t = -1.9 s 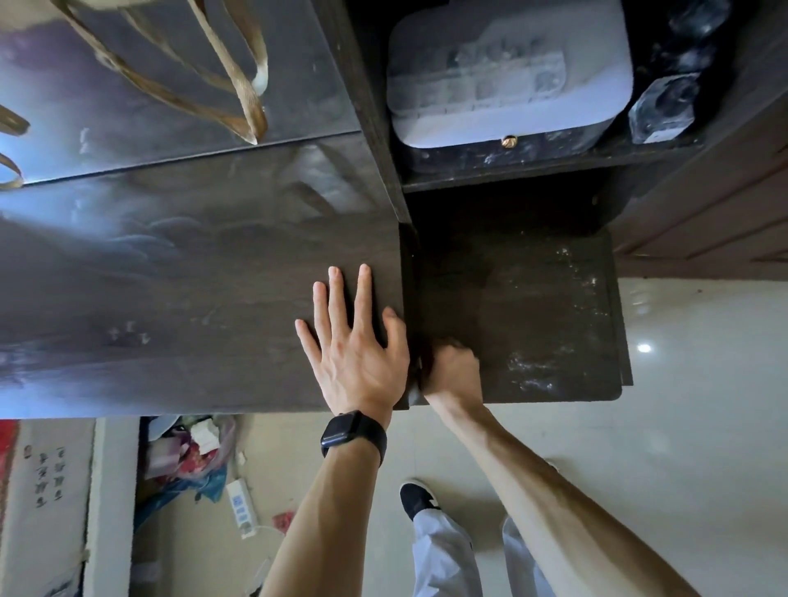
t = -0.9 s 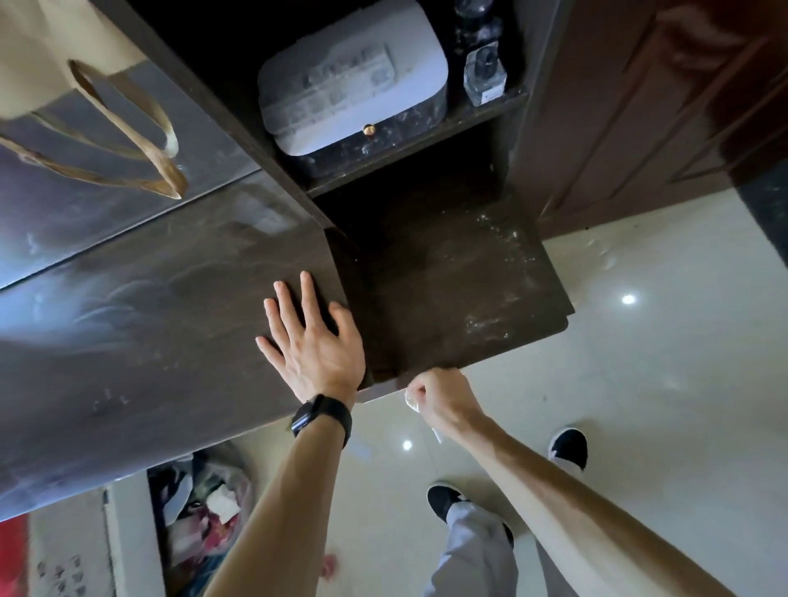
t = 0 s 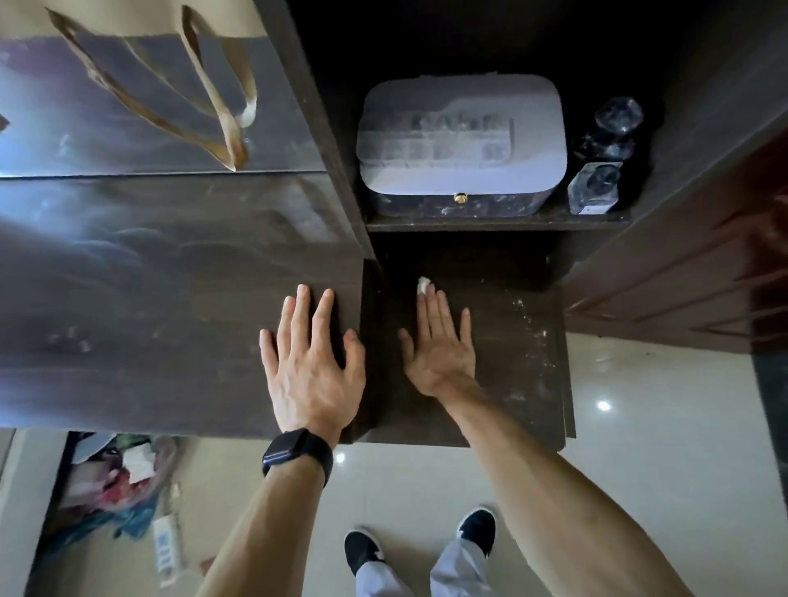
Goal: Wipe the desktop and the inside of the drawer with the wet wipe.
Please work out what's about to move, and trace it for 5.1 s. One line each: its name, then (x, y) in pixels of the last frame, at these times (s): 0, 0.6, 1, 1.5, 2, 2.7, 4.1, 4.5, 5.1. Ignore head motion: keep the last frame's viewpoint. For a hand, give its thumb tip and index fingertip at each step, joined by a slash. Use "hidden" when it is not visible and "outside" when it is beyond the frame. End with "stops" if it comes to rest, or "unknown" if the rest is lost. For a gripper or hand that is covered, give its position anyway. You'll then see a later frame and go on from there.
white wet wipe: (424, 286) (490, 306) (511, 314) (537, 325) (530, 321) (523, 331) (521, 352) (520, 420) (522, 378)
right hand: (408, 328)/(429, 290) (455, 341)/(492, 312) (446, 261)/(484, 238) (495, 344)/(537, 333) (532, 327)/(556, 305) (532, 342)/(544, 314) (510, 363)/(547, 345) (528, 422)/(558, 395) (523, 384)/(553, 358)

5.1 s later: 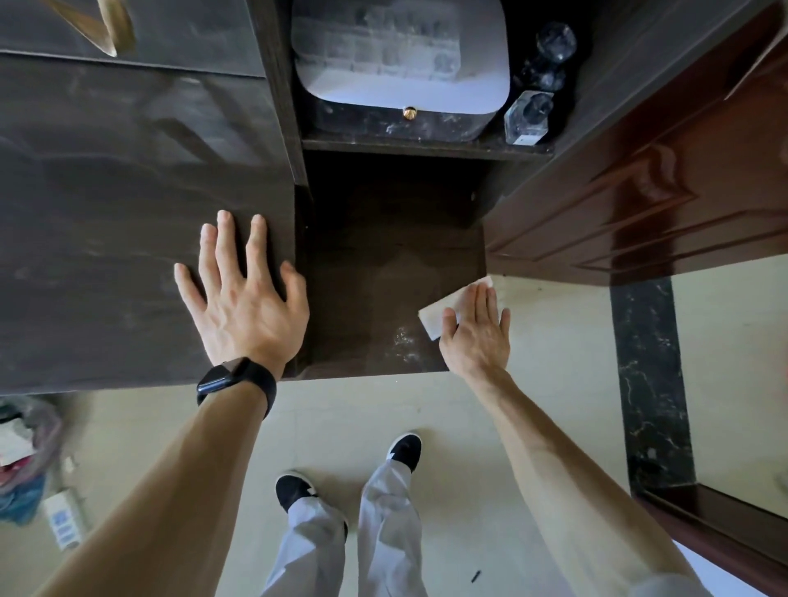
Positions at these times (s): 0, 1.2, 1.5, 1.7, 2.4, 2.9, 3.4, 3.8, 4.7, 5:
white wet wipe: (449, 309) (463, 350) (456, 304) (438, 328) (413, 336) (397, 360) (370, 360) (371, 299) (483, 305) (483, 344)
left hand: (281, 266)/(249, 221) (280, 268)/(249, 222) (280, 268)/(249, 221) (280, 266)/(250, 220) (280, 264)/(248, 219) (281, 262)/(249, 218) (281, 263)/(249, 218) (313, 246)/(285, 196) (281, 268)/(252, 221) (278, 271)/(249, 225)
right hand: (451, 313)/(476, 290) (483, 344)/(463, 333) (463, 313)/(462, 286) (448, 341)/(442, 321) (427, 342)/(415, 332) (413, 360)/(401, 352) (384, 364)/(367, 355) (386, 308)/(373, 294) (480, 317)/(483, 312) (475, 358)/(476, 349)

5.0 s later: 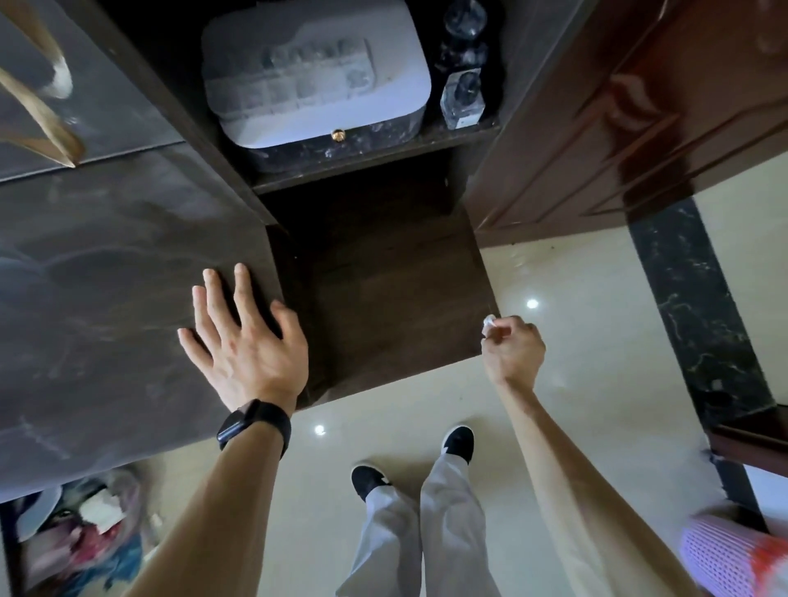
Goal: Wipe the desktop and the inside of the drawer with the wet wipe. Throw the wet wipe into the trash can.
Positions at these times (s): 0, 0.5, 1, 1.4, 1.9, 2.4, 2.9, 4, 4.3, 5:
white wet wipe: (490, 325) (498, 324) (355, 349) (473, 244) (461, 224) (442, 236) (556, 321) (556, 321) (556, 321) (561, 349)
left hand: (272, 309)/(234, 273) (273, 307)/(236, 271) (273, 308)/(235, 270) (274, 306)/(236, 272) (272, 306)/(233, 271) (272, 304)/(235, 269) (273, 305)/(234, 269) (572, 352)/(569, 316) (581, 352)/(572, 328) (526, 364)/(521, 346)
right hand: (490, 339)/(488, 330) (484, 327)/(485, 322) (351, 356)/(341, 347) (468, 244)/(467, 239) (460, 220)/(457, 217) (465, 227)/(458, 218) (475, 252)/(473, 243) (619, 365)/(623, 346) (612, 366)/(612, 353) (559, 352)/(560, 348)

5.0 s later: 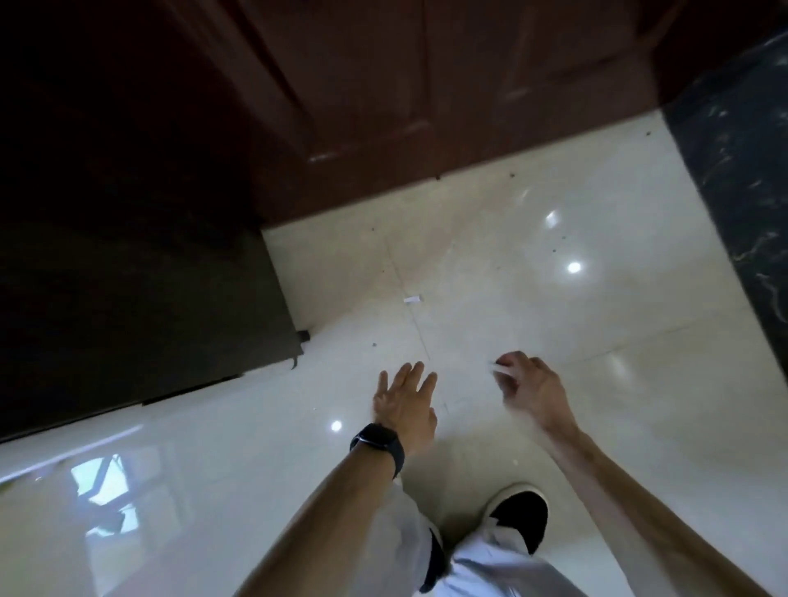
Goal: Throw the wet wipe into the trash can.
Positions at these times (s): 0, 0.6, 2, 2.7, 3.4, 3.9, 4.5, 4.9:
white wet wipe: (502, 369) hidden outside outside hidden hidden hidden hidden

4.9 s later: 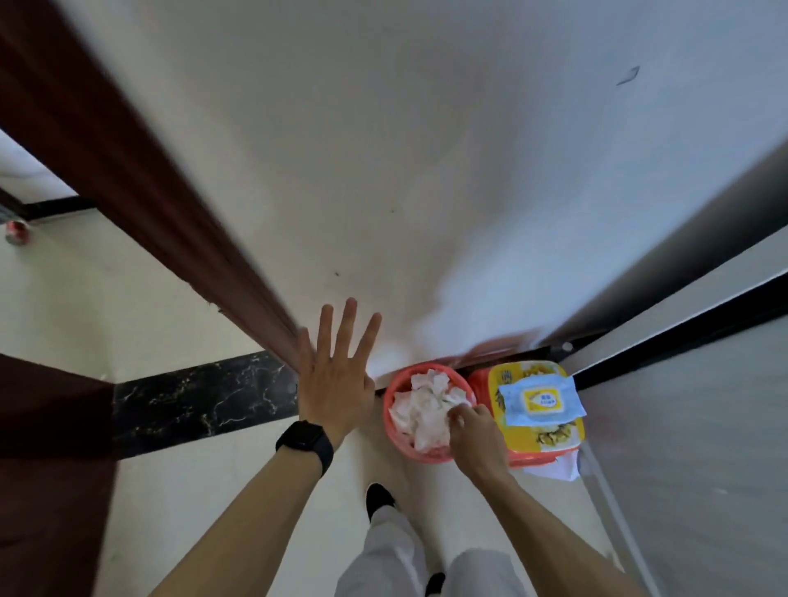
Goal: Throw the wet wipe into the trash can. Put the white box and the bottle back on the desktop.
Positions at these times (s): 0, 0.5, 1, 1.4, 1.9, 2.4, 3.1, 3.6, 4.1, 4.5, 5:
white wet wipe: (453, 406) (456, 382) hidden hidden hidden hidden hidden hidden hidden hidden hidden
left hand: (360, 379)/(370, 315) (361, 354)/(362, 290) outside unknown
right hand: (459, 420)/(452, 417) (463, 397)/(452, 381) (259, 531)/(244, 530) unknown

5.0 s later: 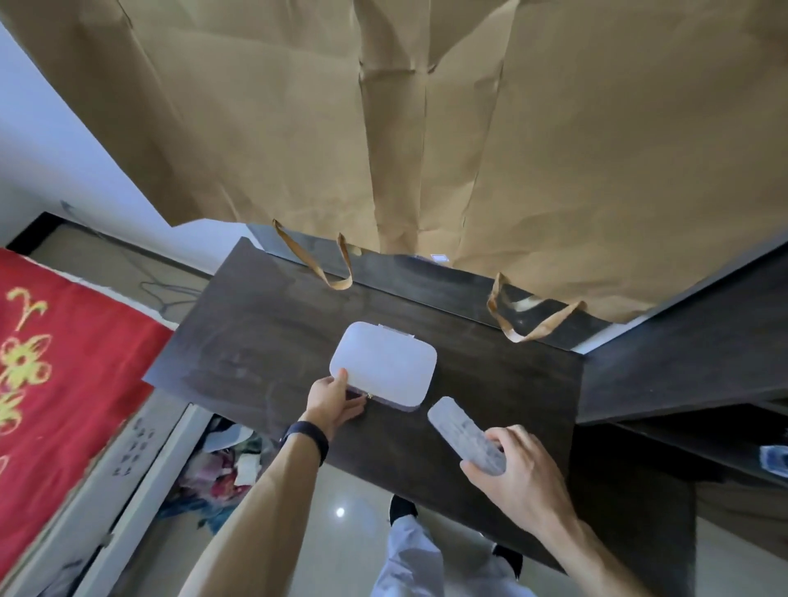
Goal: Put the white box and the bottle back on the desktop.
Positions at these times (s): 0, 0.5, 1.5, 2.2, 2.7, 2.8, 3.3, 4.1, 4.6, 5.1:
clear plastic compartment case: (467, 436) (500, 473) (603, 518) (611, 513) stops
dark bottle with round cap: outside outside outside outside outside outside (668, 503) (530, 355) (534, 353) (542, 357)
small clear glass bottle: (774, 459) (774, 459) (774, 459) (774, 459) (784, 464) (786, 466) (724, 574) (557, 373) (563, 369) (567, 370)
left hand: (344, 370)/(353, 382) (340, 384)/(331, 377) (577, 533)/(577, 486) (653, 524)/(651, 472) (786, 453)/(779, 400) outside/(783, 401) (683, 529)/(648, 485) (525, 369)/(531, 338) (516, 368)/(523, 329) (524, 383)/(529, 346)
right hand: (463, 465)/(483, 446) (493, 503)/(513, 485) (622, 540)/(626, 508) (727, 551)/(743, 524) (778, 467)/outside (777, 468)/outside (701, 578)/(721, 568) (549, 370)/(560, 377) (556, 371)/(564, 376) (560, 376)/(567, 380)

